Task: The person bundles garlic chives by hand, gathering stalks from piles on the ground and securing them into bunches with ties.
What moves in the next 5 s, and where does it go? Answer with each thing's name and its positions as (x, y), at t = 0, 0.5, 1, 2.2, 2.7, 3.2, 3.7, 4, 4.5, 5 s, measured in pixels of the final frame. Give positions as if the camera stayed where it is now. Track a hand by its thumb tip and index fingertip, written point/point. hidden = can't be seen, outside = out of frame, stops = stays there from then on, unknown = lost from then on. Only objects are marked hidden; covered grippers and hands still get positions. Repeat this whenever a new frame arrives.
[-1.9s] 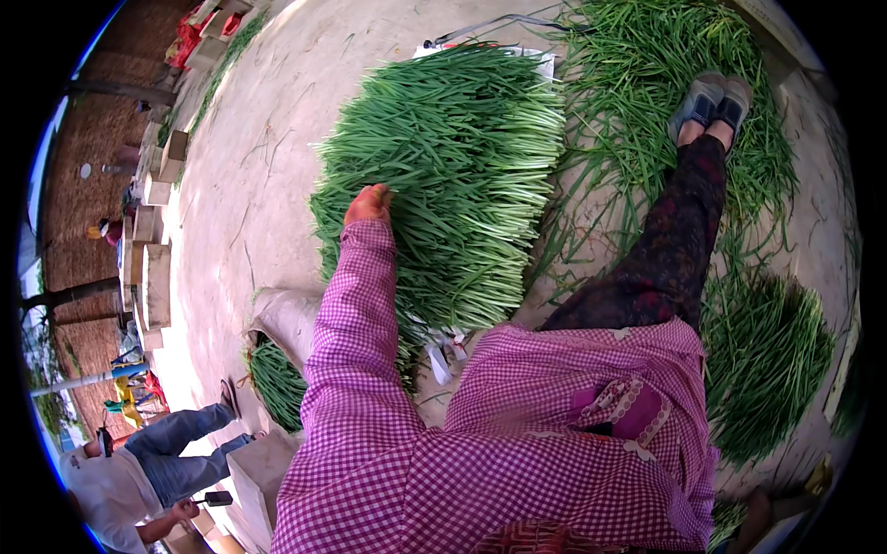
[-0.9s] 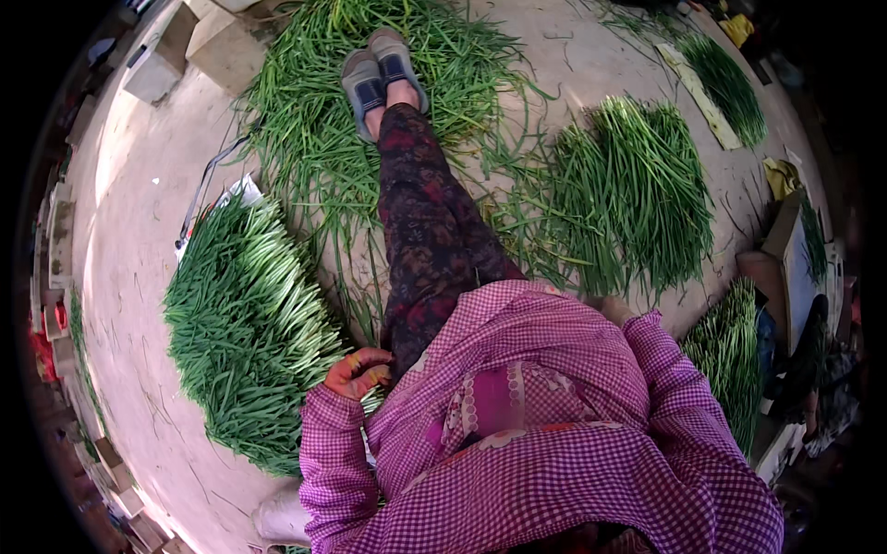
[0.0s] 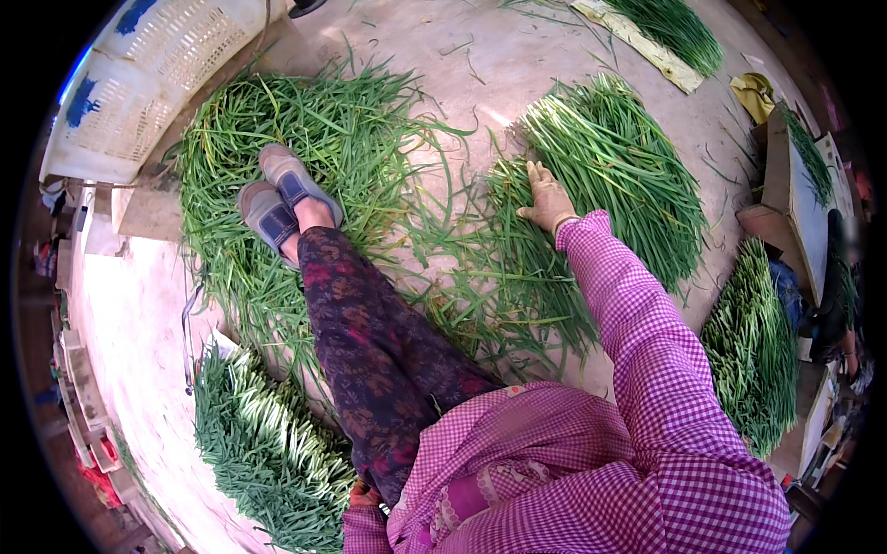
bunch of garlic chives: hidden hidden hidden (573, 178) (492, 314) (480, 398) (583, 344) (685, 286) (490, 292) (478, 259)
left hand: (378, 480)/(370, 471) (370, 483)/(366, 475) (372, 476)/(367, 467) (329, 413)/(320, 401) (512, 337)/(435, 238) (409, 409)/(322, 353) (565, 486)/(624, 482) (569, 492)/(509, 356) (498, 328)/(496, 291) (516, 292)/(485, 253)
right hand: (523, 210)/(532, 162) (547, 178)/(555, 154) (541, 232)/(543, 178) (582, 185)/(607, 148) (484, 353)/(511, 281) (553, 461)/(495, 414) (617, 322)/(573, 309) (705, 331)/(677, 236) (514, 318)/(503, 277) (506, 305)/(489, 271)

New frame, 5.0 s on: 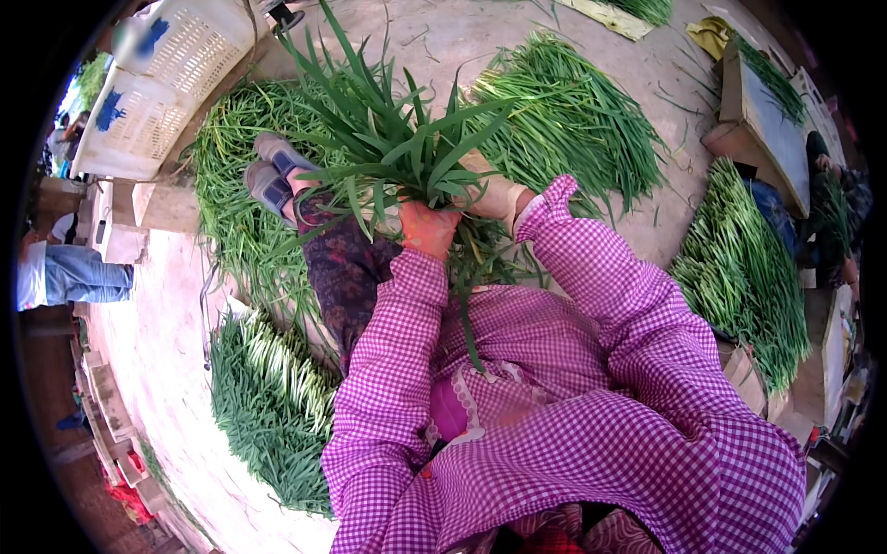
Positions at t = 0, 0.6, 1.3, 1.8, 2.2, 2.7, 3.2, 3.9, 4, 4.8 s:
bunch of garlic chives: (416, 166) (310, 198) (322, 222) (329, 257) (333, 256) (270, 242) (285, 238) (282, 247) (287, 249) (303, 262)
left hand: (457, 195)/(428, 169) (294, 172)/(296, 163) (287, 203)/(309, 198) (237, 303)/(246, 290) (255, 304)/(268, 282) (240, 328)/(243, 306) (235, 323)/(237, 299) (239, 340)/(240, 314) (241, 341)/(242, 316) (247, 340)/(251, 310)
right hand: (436, 191)/(421, 169) (456, 246)/(428, 150) (403, 243)/(385, 211) (495, 183)/(477, 190) (437, 214)/(423, 201) (537, 258)/(524, 250) (413, 259)/(393, 253) (440, 247)/(431, 260) (482, 224)/(474, 229) (486, 170)/(475, 174)

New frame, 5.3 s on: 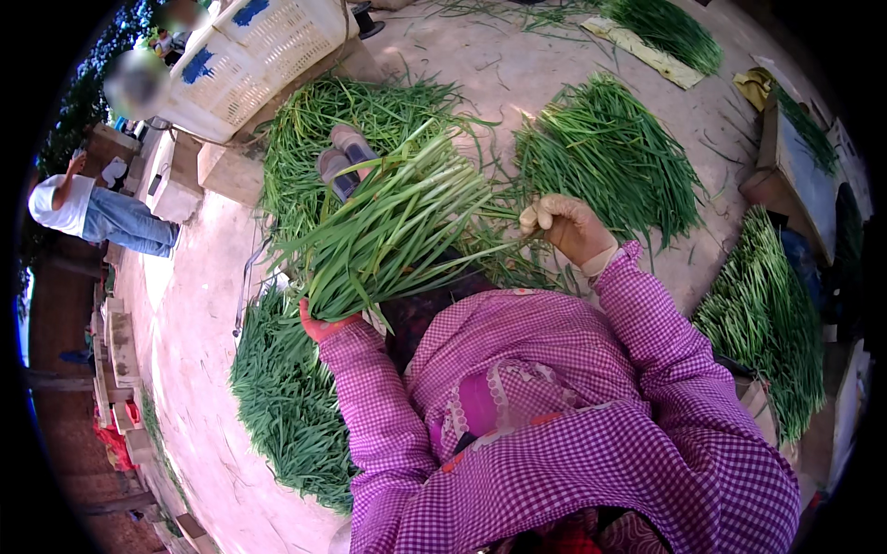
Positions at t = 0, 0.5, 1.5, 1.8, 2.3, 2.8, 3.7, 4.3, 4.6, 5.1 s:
bunch of garlic chives: (374, 247) (368, 251) (354, 279) (364, 309) (355, 299) (356, 290) (326, 275) (337, 279) stops
left hand: (300, 301)/(310, 273) (298, 303)/(308, 274) (269, 310)/(270, 292) (263, 328)/(266, 299) (270, 306)/(276, 286) (269, 310)/(276, 290) (238, 314)/(242, 293) (257, 302)/(261, 285) (251, 302)/(254, 289) (250, 307)/(253, 290)
right hand: (547, 202)/(541, 218) (450, 240)/(449, 258) (468, 254)/(462, 242) (554, 314)/(546, 310) (429, 285)/(418, 236) (588, 261)/(584, 261) (571, 243)/(566, 242) (452, 238)/(453, 237) (516, 224)/(518, 217) (455, 242)/(448, 267)

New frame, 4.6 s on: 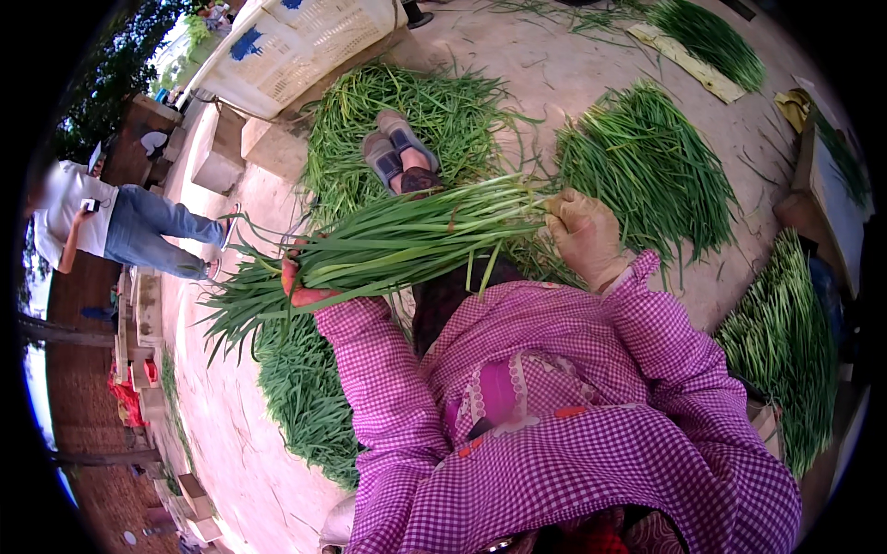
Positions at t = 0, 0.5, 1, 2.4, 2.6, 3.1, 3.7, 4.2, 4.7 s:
bunch of garlic chives: (377, 249) (376, 248) (367, 244) (385, 257) (377, 260) (376, 259) (365, 275) (357, 279) (355, 282)
left hand: (288, 265)/(292, 252) (286, 270)/(291, 254) (292, 274)/(298, 256) (296, 278)/(305, 258) (286, 283)/(295, 264) (278, 285)/(289, 265) (276, 285)/(284, 273) (262, 292)/(271, 281) (257, 294)/(266, 288)
right hand: (553, 219)/(556, 212) (493, 229)/(484, 252) (509, 229)/(500, 247) (514, 259)/(499, 252) (595, 301)/(583, 305) (522, 222)/(510, 212) (548, 257)/(541, 241) (590, 284)/(594, 275) (582, 250)/(581, 249)

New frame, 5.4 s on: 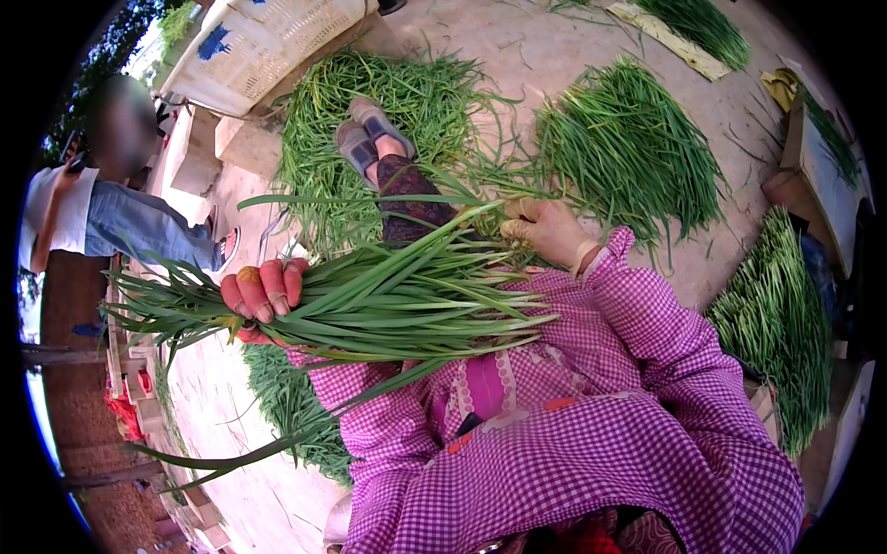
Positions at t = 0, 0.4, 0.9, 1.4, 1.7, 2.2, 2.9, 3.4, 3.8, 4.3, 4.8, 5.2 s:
bunch of garlic chives: (346, 305) (344, 303) (339, 306) (337, 305) (344, 303) (347, 302) (349, 292) (346, 282) (342, 283) (366, 254) (376, 240) (368, 249)
left hand: (249, 334)/(249, 315) (233, 342)/(240, 323) (228, 357)/(230, 333) (227, 352)/(229, 330) (236, 339)/(234, 318) (245, 334)/(246, 314) (230, 299)/(242, 291) (241, 289)/(248, 281) (239, 291)/(249, 282) (255, 257)/(267, 248) (275, 247)/(285, 241) (272, 270)/(282, 269)
right hand: (508, 228)/(510, 222) (531, 248)/(517, 238) (559, 245)/(553, 244) (549, 227)/(551, 220) (509, 212)/(503, 225) (565, 206)/(567, 190) (596, 219)/(595, 214) (481, 245)/(482, 242) (531, 226)/(537, 220) (546, 242)/(533, 228) (526, 213)/(507, 210) (598, 193)/(584, 204)

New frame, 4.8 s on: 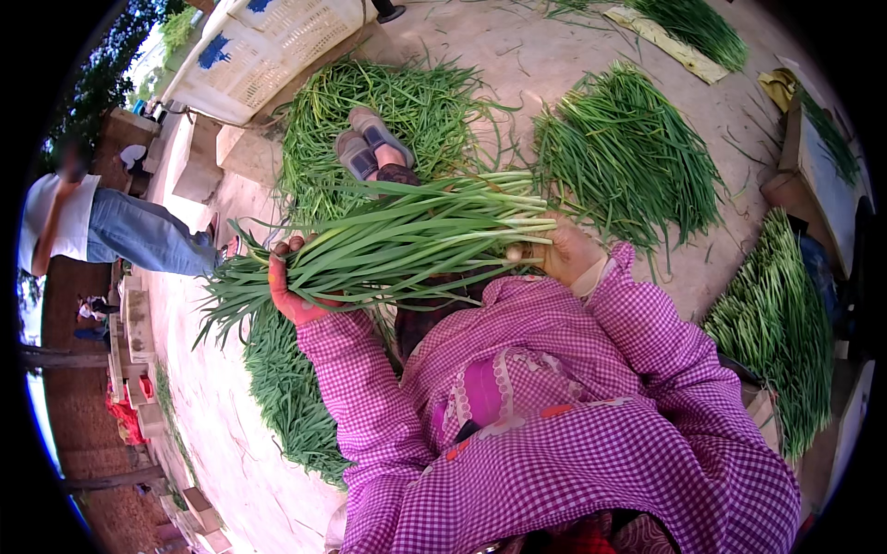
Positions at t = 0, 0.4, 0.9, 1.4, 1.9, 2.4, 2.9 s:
bunch of garlic chives: (374, 249) (367, 258) (364, 272) (359, 275) (352, 269) stops
left hand: (275, 257)/(285, 251) (272, 279)/(283, 278) (269, 273)/(282, 267) (265, 282)/(276, 278) (270, 278)/(282, 271) (278, 269)/(291, 264) (274, 262)/(287, 258)
right hand: (523, 222)/(504, 219) (595, 201)/(581, 213) (478, 231)/(479, 230) (583, 252)/(576, 259) (494, 245)/(478, 235) (458, 224)/(447, 216) (472, 253)/(470, 271)

